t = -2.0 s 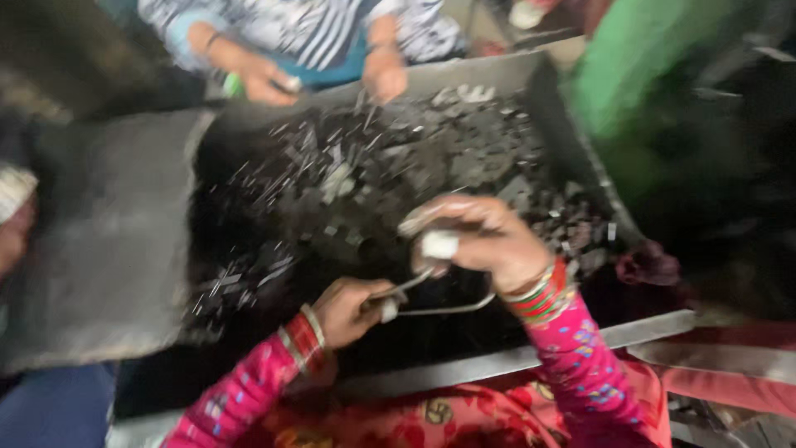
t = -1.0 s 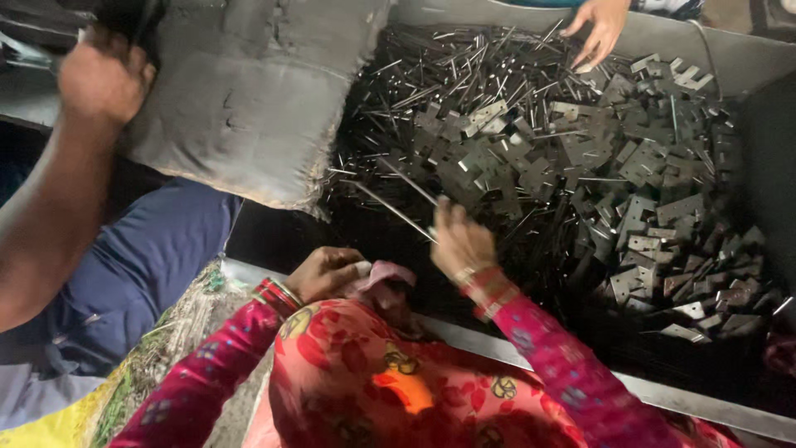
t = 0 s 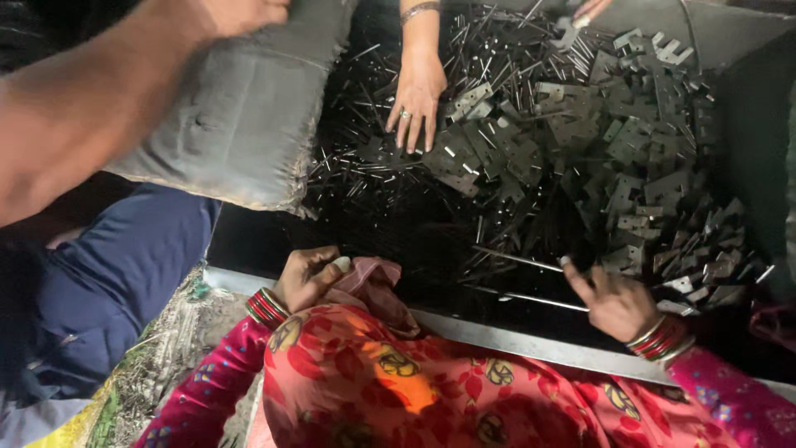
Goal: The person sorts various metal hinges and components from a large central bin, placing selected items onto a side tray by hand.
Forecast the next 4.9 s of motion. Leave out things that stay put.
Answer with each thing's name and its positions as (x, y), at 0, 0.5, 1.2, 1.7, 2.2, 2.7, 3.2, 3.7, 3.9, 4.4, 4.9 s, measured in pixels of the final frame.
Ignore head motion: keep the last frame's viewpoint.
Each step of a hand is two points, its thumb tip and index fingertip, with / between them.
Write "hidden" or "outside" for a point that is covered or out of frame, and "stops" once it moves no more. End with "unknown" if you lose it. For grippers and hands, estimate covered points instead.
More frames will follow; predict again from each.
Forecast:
U-shaped metal tongs: (541, 281) (483, 259) (546, 281) (538, 168) (508, 242) (510, 302) (511, 320) (583, 321) (667, 287) (605, 301) (623, 303)
left hand: (343, 261)/(332, 276) (341, 257)/(329, 269) (335, 259)/(322, 273) (333, 258)/(323, 271) (334, 258)/(330, 266) (337, 255)/(336, 266) (375, 229)/(370, 219) (461, 203)/(452, 186) (435, 197)/(426, 173) (433, 193)/(427, 181) (440, 207)/(428, 175)
right hand: (598, 291)/(566, 260) (533, 261)/(505, 232) (605, 297)/(574, 263) (552, 206)/(578, 167) (536, 285)/(546, 242) (532, 347)/(554, 302) (542, 361)/(570, 316) (587, 359)/(618, 324) (668, 293)/(707, 269) (615, 353)/(639, 309) (621, 352)/(666, 324)

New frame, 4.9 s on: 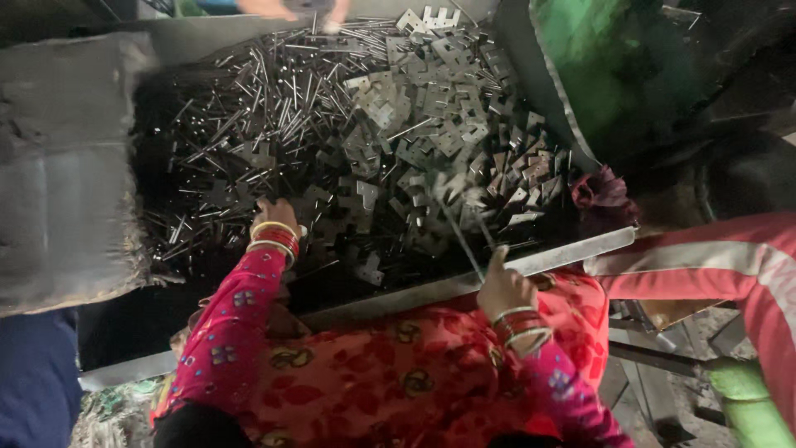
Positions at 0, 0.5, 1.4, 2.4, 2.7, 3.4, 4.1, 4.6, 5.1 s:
notched metal hinge leaf: hidden hidden (293, 215) (324, 196) (371, 244) (9, 226) stops
notched metal hinge leaf: hidden hidden (402, 216) (418, 243) (390, 247) (30, 225) stops
notched metal hinge leaf: hidden hidden hidden hidden hidden hidden (332, 200) (281, 186) (303, 197)
notched metal hinge leaf: hidden hidden hidden hidden hidden hidden (346, 264) (407, 215) (325, 204)
left hand: (302, 231)/(278, 208) (297, 223)/(283, 210) (316, 274)/(306, 259) (326, 199)/(329, 181) (381, 247)/(374, 217) (190, 199)/(198, 192) (316, 182)/(309, 177) (284, 163)/(286, 155) (300, 222)/(300, 211)
right hand: (492, 282)/(512, 244) (509, 298)/(516, 253) (432, 213)/(428, 198) (440, 213)/(435, 209) (409, 224)/(397, 232) (408, 233)/(414, 202) (344, 270)/(351, 255) (408, 203)/(408, 197) (334, 215)/(322, 213)

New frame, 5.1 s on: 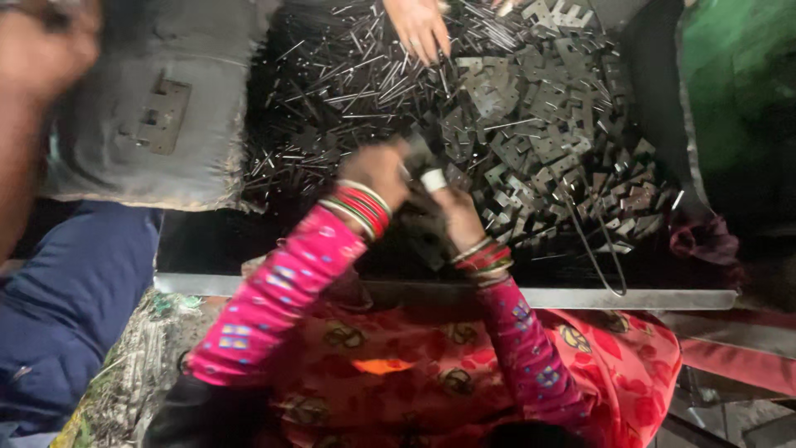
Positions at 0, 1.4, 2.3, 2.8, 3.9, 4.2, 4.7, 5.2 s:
notched metal hinge leaf: (413, 156) (82, 130) hidden hidden hidden hidden hidden hidden
notched metal hinge leaf: (428, 168) (104, 134) hidden hidden hidden hidden hidden hidden
notched metal hinge leaf: hidden (376, 174) (422, 203) (150, 96) hidden hidden hidden hidden
notched metal hinge leaf: hidden (418, 210) (437, 199) (162, 102) hidden hidden hidden hidden
notched metal hinge leaf: hidden hidden hidden hidden (433, 140) (431, 127) (281, 96) (133, 124)
notched metal hinge leaf: hidden hidden hidden hidden (514, 223) (565, 233) (294, 100) (153, 129)
left hand: (398, 180)/(400, 168) (373, 181)/(367, 164) (426, 213)/(423, 189) (139, 102)/(127, 82) (409, 143)/(406, 108) (422, 151)/(424, 123) (289, 149)/(288, 136) (325, 154)/(326, 155)
right hand: (435, 182)/(420, 177) (424, 220)/(423, 207) (452, 203)/(439, 199) (479, 225)/(497, 205) (498, 226)/(513, 218) (587, 211)/(575, 212) (460, 231)/(480, 219) (501, 238)/(506, 234)

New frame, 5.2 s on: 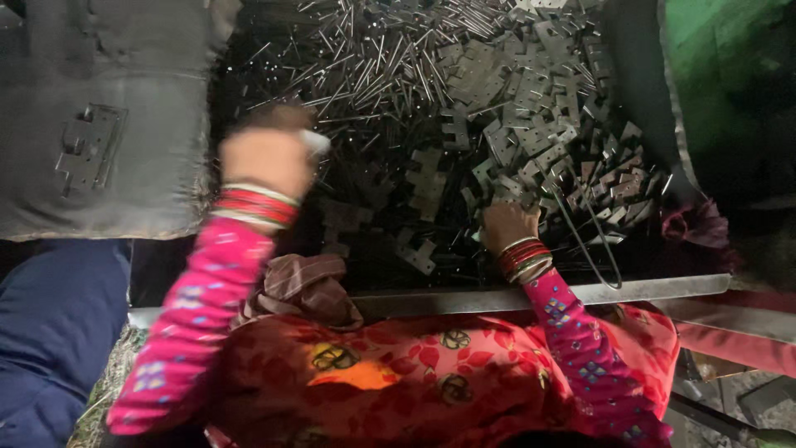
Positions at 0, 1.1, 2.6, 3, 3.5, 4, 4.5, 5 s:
notched metal hinge leaf: hidden (395, 196) (84, 96) (100, 140) stops
notched metal hinge leaf: hidden (447, 250) (101, 89) (121, 143) stops
notched metal hinge leaf: hidden (427, 184) (427, 184) (427, 184) (421, 164) (413, 176) (412, 151) (428, 169)
notched metal hinge leaf: hidden hidden hidden (480, 253) (518, 234) (442, 268) (551, 228) (435, 162)
left hand: (297, 159)/(298, 159) (409, 180)/(397, 180) (90, 99)/(84, 114) (321, 131)/(303, 141) (434, 191)/(432, 194) (404, 146)/(414, 158) (407, 141)/(410, 133) (415, 188)/(416, 175)
right hand: (486, 230)/(491, 224) (451, 261)/(460, 253) (475, 260)/(499, 249) (470, 262)/(484, 249) (510, 230)/(500, 218) (450, 280)/(458, 277) (572, 200)/(556, 200) (478, 228)/(475, 207)

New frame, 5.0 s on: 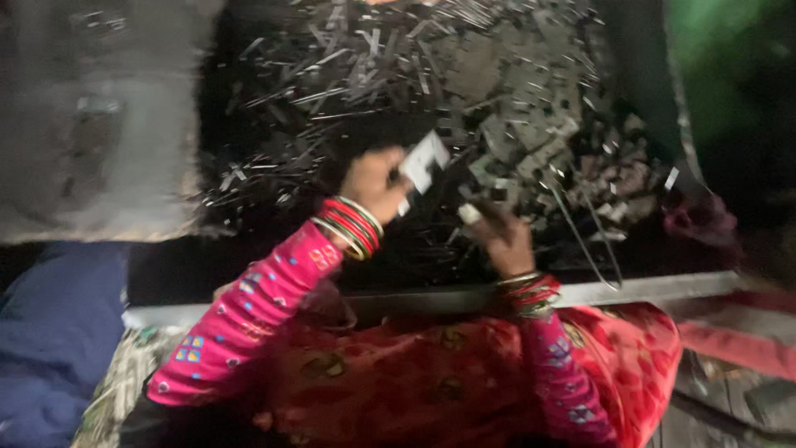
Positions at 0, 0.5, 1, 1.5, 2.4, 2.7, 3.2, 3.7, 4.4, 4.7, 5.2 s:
notched metal hinge leaf: (423, 162) (0, 143) (18, 150) (18, 150) (18, 150) hidden hidden hidden hidden hidden hidden
notched metal hinge leaf: (429, 154) (17, 140) (39, 152) (39, 152) (39, 152) hidden hidden hidden hidden hidden hidden
notched metal hinge leaf: hidden hidden hidden (357, 190) (338, 163) (366, 176) (400, 189) (65, 130) (74, 144) stops
notched metal hinge leaf: hidden (512, 202) (509, 209) (436, 204) (466, 193) (538, 183) (415, 201) (85, 131) (97, 144) stops
notched metal hinge leaf: hidden hidden hidden hidden hidden hidden hidden hidden hidden (337, 210) (375, 178)
notched metal hinge leaf: hidden hidden hidden hidden hidden hidden hidden (472, 209) (525, 191) (458, 234) (500, 227)
left hand: (411, 181)/(412, 168) (11, 146)/outside (368, 211)/(368, 207) (377, 201)/(366, 194) (338, 161)/(338, 148) (365, 172)/(367, 158) (399, 206)/(395, 170) (73, 144)/(42, 118) (341, 210)/(343, 207) (324, 209)/(323, 197) (348, 163)/(362, 155)
right hand: (477, 221)/(474, 200) (492, 219)/(516, 206) (550, 192)/(530, 193) (427, 215)/(439, 198) (447, 204)/(450, 188) (573, 159)/(546, 158) (432, 188)/(411, 196) (455, 241)/(463, 210) (572, 185)/(536, 184) (444, 243)/(452, 230) (513, 198)/(498, 198)

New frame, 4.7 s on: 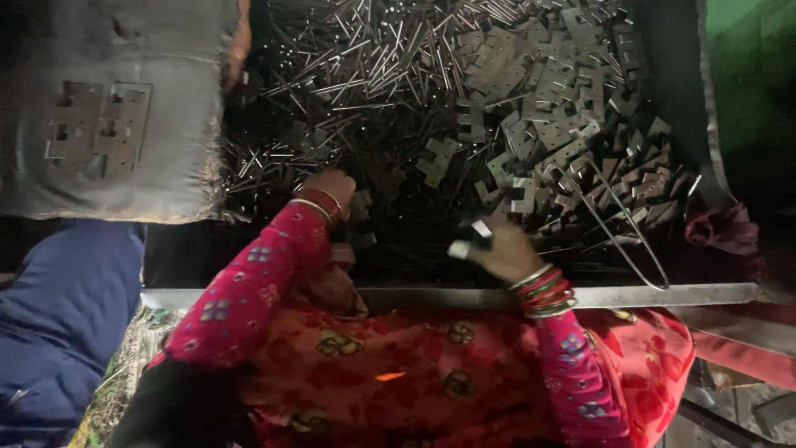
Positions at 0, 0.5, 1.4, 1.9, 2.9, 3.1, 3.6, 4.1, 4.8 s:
notched metal hinge leaf: (357, 203) (398, 172) (120, 106) (99, 131) hidden hidden hidden hidden hidden
notched metal hinge leaf: (476, 233) (521, 227) (142, 104) (123, 131) hidden hidden hidden hidden hidden
notched metal hinge leaf: hidden hidden hidden (369, 181) (357, 172) (369, 158) (389, 173) (95, 102) (104, 128)
notched metal hinge leaf: hidden hidden hidden (502, 193) (553, 187) (515, 211) (399, 167) (111, 100) (125, 124)
notched metal hinge leaf: hidden hidden hidden hidden hidden hidden hidden (535, 202) (535, 221)
left hand: (344, 202)/(344, 190) (372, 156)/(386, 149) (154, 117)/(140, 126) (366, 192)/(363, 175) (314, 135)/(354, 158) (365, 158)/(368, 144) (377, 193)/(373, 171) (96, 123)/(97, 134) (390, 189)/(388, 181)
right hand: (462, 241)/(470, 229) (536, 199)/(519, 199) (469, 193)/(492, 185) (494, 195)/(490, 182) (539, 191)/(534, 181) (520, 186)/(507, 185) (487, 193)/(504, 170) (558, 191)/(590, 175) (559, 208)/(537, 201)

